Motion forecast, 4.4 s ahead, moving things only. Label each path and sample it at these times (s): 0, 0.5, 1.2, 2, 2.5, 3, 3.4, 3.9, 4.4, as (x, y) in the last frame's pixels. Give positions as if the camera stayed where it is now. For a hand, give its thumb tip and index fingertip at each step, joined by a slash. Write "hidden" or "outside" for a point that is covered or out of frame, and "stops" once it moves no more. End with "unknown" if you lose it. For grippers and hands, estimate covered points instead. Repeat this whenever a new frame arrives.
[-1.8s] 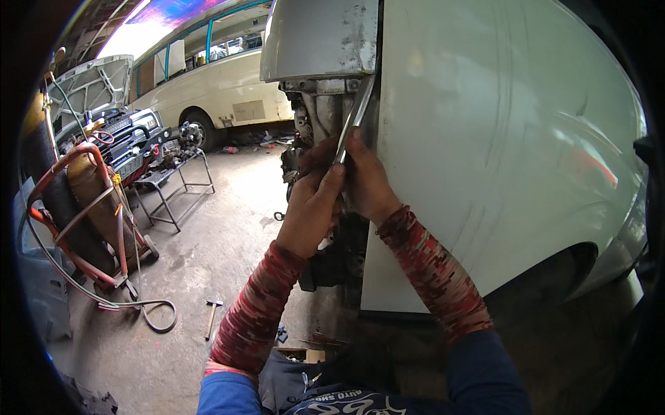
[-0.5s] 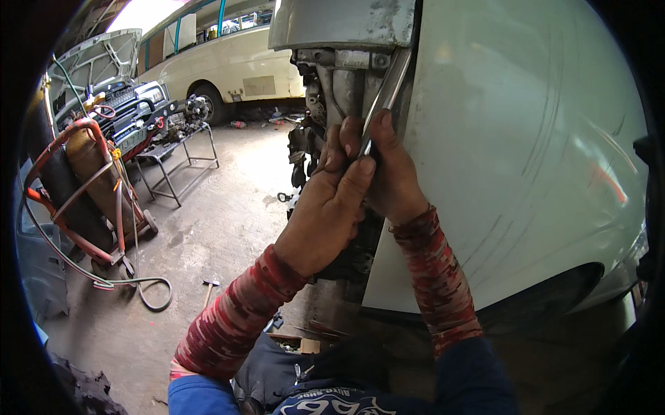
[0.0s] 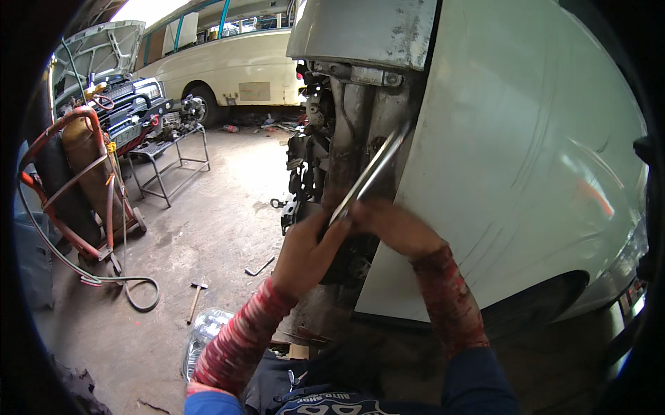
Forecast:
curved metal pry bar (body spoon): (368, 176) (280, 279) (268, 309) (277, 319) (277, 320) (217, 281) (196, 115) (329, 42) (330, 40)
left hand: (343, 223)/(337, 230) (274, 310)/(277, 322) (276, 324)/(286, 332) (283, 327)/(291, 334) (288, 329)/(293, 336) (239, 323)/(237, 313) (219, 233)/(226, 231) (304, 105)/(286, 114) (300, 105)/(280, 112)
right hand: (357, 198)/(341, 207) (440, 60)/outside (451, 27)/outside (450, 4)/outside (448, 18)/outside (378, 96)/(375, 98) (393, 57)/(357, 71) (393, 62)/(359, 68) (389, 52)/(372, 58)

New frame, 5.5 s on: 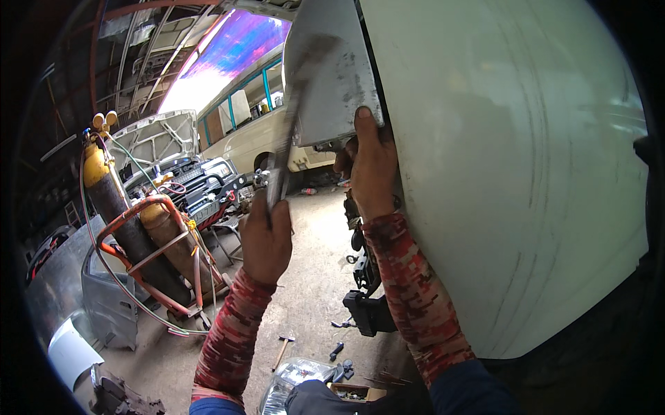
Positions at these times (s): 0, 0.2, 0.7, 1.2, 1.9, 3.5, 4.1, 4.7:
curved metal pry bar (body spoon): (286, 135) (279, 132) (292, 121) (269, 105) (274, 96) (344, 174) (285, 194) (258, 211)
left hand: (284, 196)/(278, 201) (277, 192)/(274, 198) (279, 175)/(273, 182) (268, 157)/(264, 175) (278, 133)/(272, 152) (308, 209)/(300, 215) (241, 198)/(227, 203) (240, 195)/(231, 186)
right hand: (365, 106)/(353, 128) (364, 107)/(351, 129) (375, 103)/(350, 129) (380, 98)/(348, 131) (380, 101)/(350, 127) (394, 122)/(366, 138) (367, 172)/(381, 188) (393, 173)/(373, 205)

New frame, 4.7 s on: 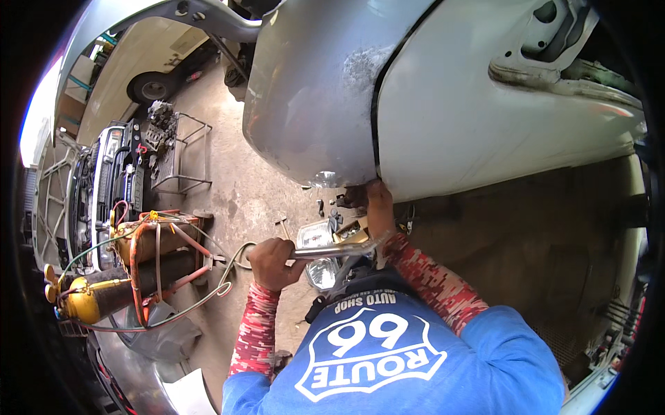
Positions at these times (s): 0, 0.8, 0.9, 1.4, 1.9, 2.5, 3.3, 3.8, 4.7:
curved metal pry bar (body spoon): (330, 251) (329, 243) (319, 210) (321, 220) (326, 240) (319, 229) (309, 233) (313, 229) (332, 223)
left hand: (307, 247)/(291, 244) (307, 239)/(296, 234) (302, 230)/(289, 229) (307, 233)/(290, 232) (309, 242)/(294, 238) (299, 240)/(288, 237) (294, 249)/(287, 249) (298, 247)/(293, 243) (311, 236)/(301, 232)
right hand: (373, 179)/(360, 189) (382, 177)/(363, 167) (378, 176)/(362, 164) (374, 179)/(360, 170) (393, 179)/(363, 167) (387, 173)/(367, 166) (344, 134)/(401, 94) (349, 201)/(374, 181) (346, 183)/(346, 181)

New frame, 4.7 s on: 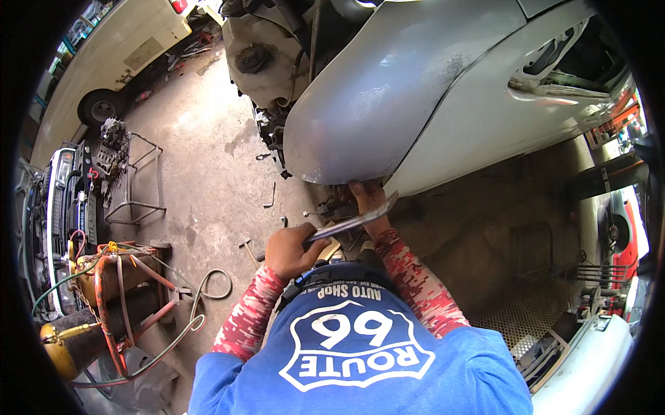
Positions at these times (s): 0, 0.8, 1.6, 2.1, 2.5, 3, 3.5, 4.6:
curved metal pry bar (body spoon): (346, 225) hidden (387, 329) (352, 324) (320, 318) (336, 353) hidden (326, 343)
left hand: (327, 241)/(311, 240) (264, 310)/(263, 322) (403, 322)/(405, 329) (405, 334)/(414, 335) (333, 325)/(339, 330) (344, 362)/(345, 366) (340, 351)/(343, 354) (338, 354)/(337, 356)
right hand: (353, 184)/(348, 184) (255, 152)/(254, 136) (267, 158)/(253, 138) (275, 157)/(269, 132) (319, 224)/(310, 211) (467, 270)/(466, 268) (369, 227)/(364, 213) outside

